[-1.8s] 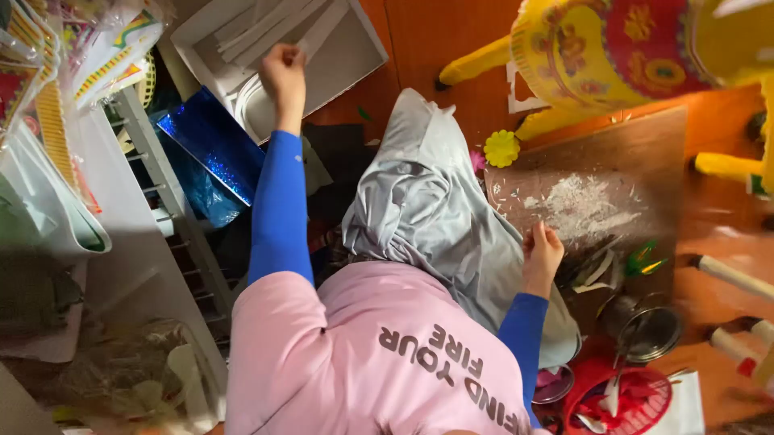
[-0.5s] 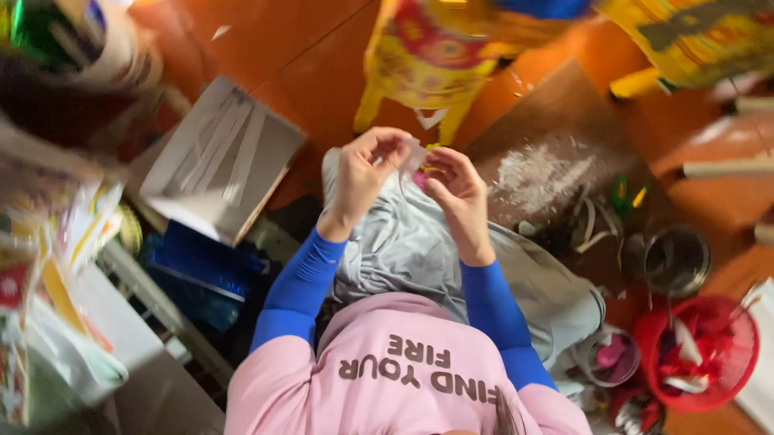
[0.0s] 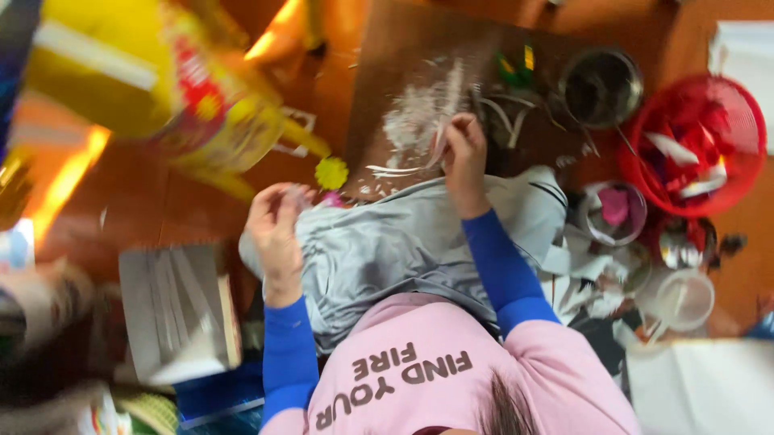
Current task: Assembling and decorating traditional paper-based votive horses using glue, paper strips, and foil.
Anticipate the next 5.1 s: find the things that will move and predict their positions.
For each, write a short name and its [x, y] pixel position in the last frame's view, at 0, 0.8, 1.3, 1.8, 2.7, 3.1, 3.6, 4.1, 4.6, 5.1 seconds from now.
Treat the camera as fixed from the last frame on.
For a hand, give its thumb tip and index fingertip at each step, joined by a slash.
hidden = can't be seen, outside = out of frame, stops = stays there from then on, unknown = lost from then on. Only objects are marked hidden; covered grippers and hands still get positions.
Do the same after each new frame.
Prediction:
white paper strip tassel: [295, 199] [297, 208] [348, 182] [357, 195] [349, 210] [337, 198] [104, 133] [131, 144] [160, 155] [143, 181]
white paper strip tassel: [414, 163] [458, 127] [488, 102] [402, 127] [359, 163] [337, 168] [254, 134] [209, 109] [197, 116] [203, 140]
left hand: [289, 195]/[288, 188] [308, 211]/[299, 194] [348, 189]/[348, 172] [347, 185]/[354, 170] [335, 190]/[341, 175] [314, 183]/[317, 168] [43, 133]/[6, 116] [18, 112]/outside [19, 140]/outside [26, 158]/outside
right hand: [449, 127]/[451, 124] [548, 88]/[546, 85] [500, 94]/[491, 81] [366, 182]/[343, 180] [365, 171]/[343, 164] [342, 184]/[318, 182] [202, 44]/[185, 20] [102, 10]/outside [110, 7]/outside [159, 49]/[88, 23]

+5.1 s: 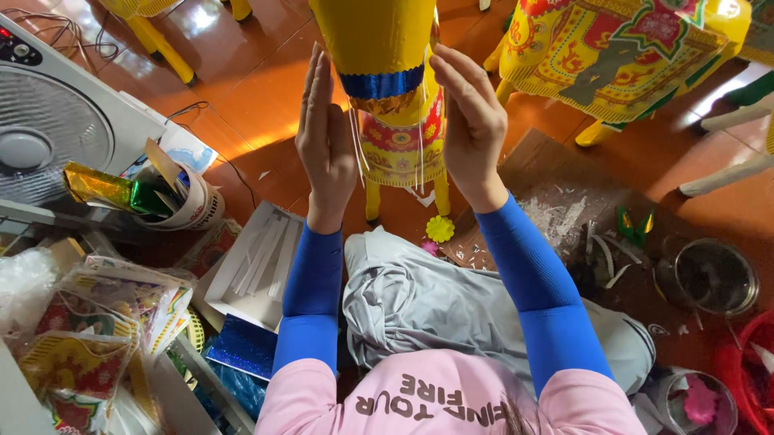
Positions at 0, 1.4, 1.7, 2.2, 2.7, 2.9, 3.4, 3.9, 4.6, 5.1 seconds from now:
black and white paper eye: hidden hidden hidden hidden hidden [654, 295] [547, 290] [527, 292] [496, 266] [424, 228]
left hand: [331, 106]/[323, 59] [407, 215]/[403, 199] [422, 225]/[421, 212] [444, 230]/[444, 225] [470, 235]/[471, 231] [472, 245]/[475, 238] [526, 286]/[528, 284] [509, 290]/[511, 287] [482, 264]/[483, 260] [415, 226]/[414, 222]
right hand: [449, 86]/[434, 59] [474, 253]/[475, 255] [628, 316]/[624, 316] [619, 297]/[628, 303] unknown

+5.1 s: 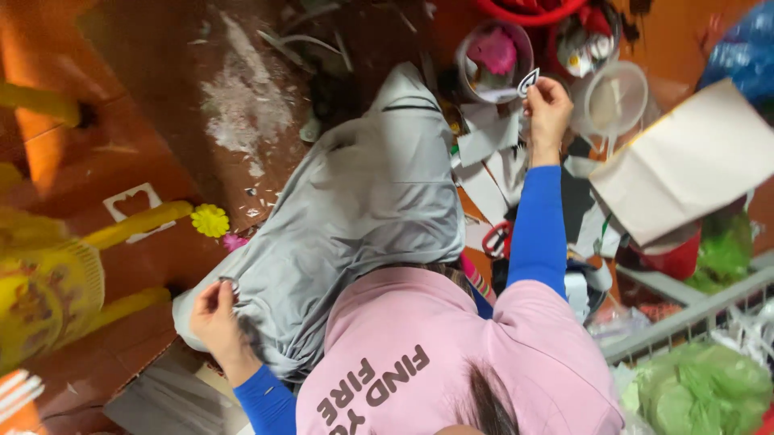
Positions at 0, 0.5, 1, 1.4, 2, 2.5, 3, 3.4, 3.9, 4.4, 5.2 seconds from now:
black and white paper eye: [227, 284] outside outside outside outside outside outside outside outside hidden hidden
black and white paper eye: [528, 82] [210, 150] outside outside outside outside outside outside stops
left hand: [226, 283]/[221, 281] outside outside outside outside outside outside outside outside outside [211, 287]/[205, 266]
right hand: [532, 85]/[534, 82] [243, 127]/[237, 123] [48, 300]/[26, 300] outside outside outside outside outside outside outside [458, 158]/[460, 155]

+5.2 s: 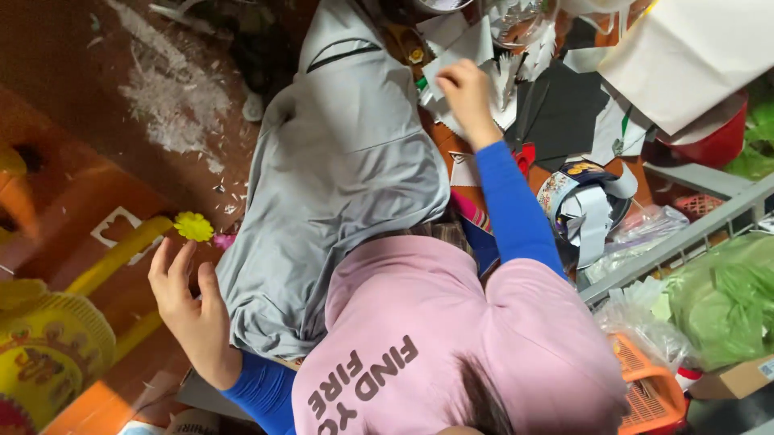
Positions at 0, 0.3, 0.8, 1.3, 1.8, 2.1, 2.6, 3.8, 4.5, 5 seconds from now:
small round foil-paper ornament: hidden hidden [401, 99] [358, 145] [316, 190] [291, 216] hidden hidden [215, 271] [201, 285]
small round foil-paper ornament: hidden hidden hidden hidden hidden hidden outside outside [204, 290] [171, 321]
left hand: [203, 265]/[189, 245] [224, 251]/[211, 229] [265, 243]/[256, 225] [289, 225]/[288, 223] [288, 220]/[288, 230] [299, 219]/[299, 225] [308, 232]/[311, 230] [333, 275]/[336, 276] [214, 279]/[204, 269] [198, 291]/[194, 279]
right hand: [440, 76]/[442, 72] [426, 66]/[427, 68] [413, 96]/[414, 98] [325, 201]/[324, 197] [301, 195]/[296, 188] [296, 214]/[288, 203] outside outside [210, 284]/[202, 289] [186, 310]/[165, 324]

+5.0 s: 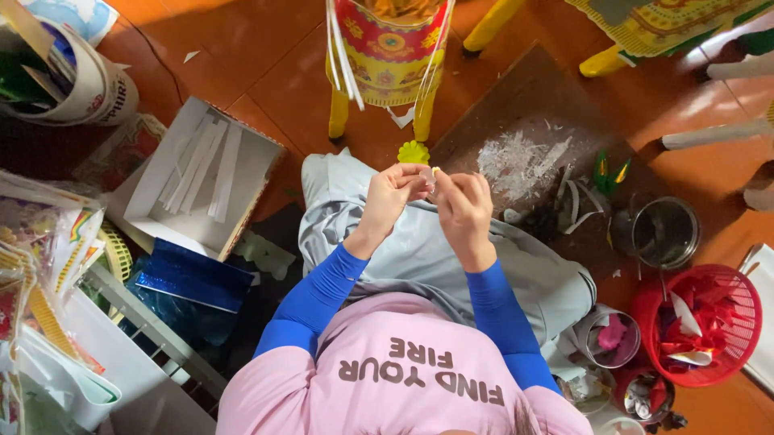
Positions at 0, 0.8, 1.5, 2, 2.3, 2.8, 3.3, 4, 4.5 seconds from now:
small round foil-paper ornament: [426, 176] [426, 164] [269, 65] outside hidden hidden hidden hidden hidden
small round foil-paper ornament: [435, 173] [436, 163] [501, 93] outside outside hidden hidden hidden hidden
left hand: [423, 176]/[428, 169] [422, 173]/[430, 165] [274, 82]/[264, 55] outside outside outside outside outside outside
right hand: [444, 184]/[440, 172] [436, 181]/[433, 167] [506, 96]/[513, 79] outside outside outside outside outside outside

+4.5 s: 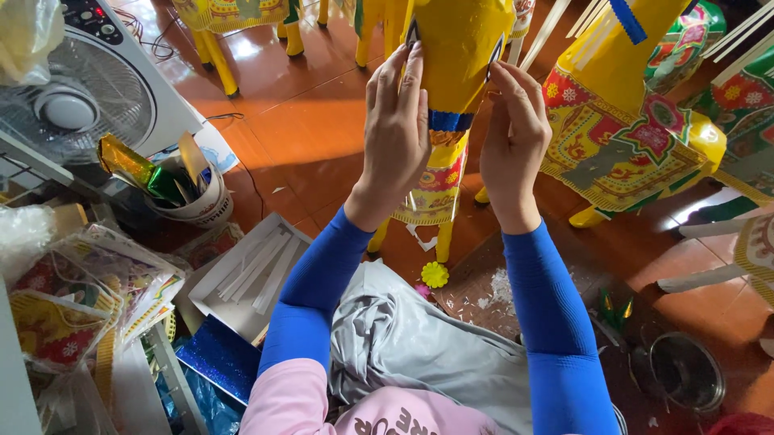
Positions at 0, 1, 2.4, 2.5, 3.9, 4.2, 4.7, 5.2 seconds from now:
left hand: [423, 92]/[416, 46] [414, 80]/[408, 30] [383, 107]/[384, 69] [385, 110]/[390, 70] [391, 189]/[400, 179] [412, 251]/[420, 246] [452, 277]/[460, 274] [476, 293]/[482, 289]
right hand: [503, 97]/[493, 65] [503, 96]/[494, 67] [505, 109]/[508, 108] [506, 107]/[499, 100] [511, 171]/[517, 170] [549, 277]/[550, 278] outside outside

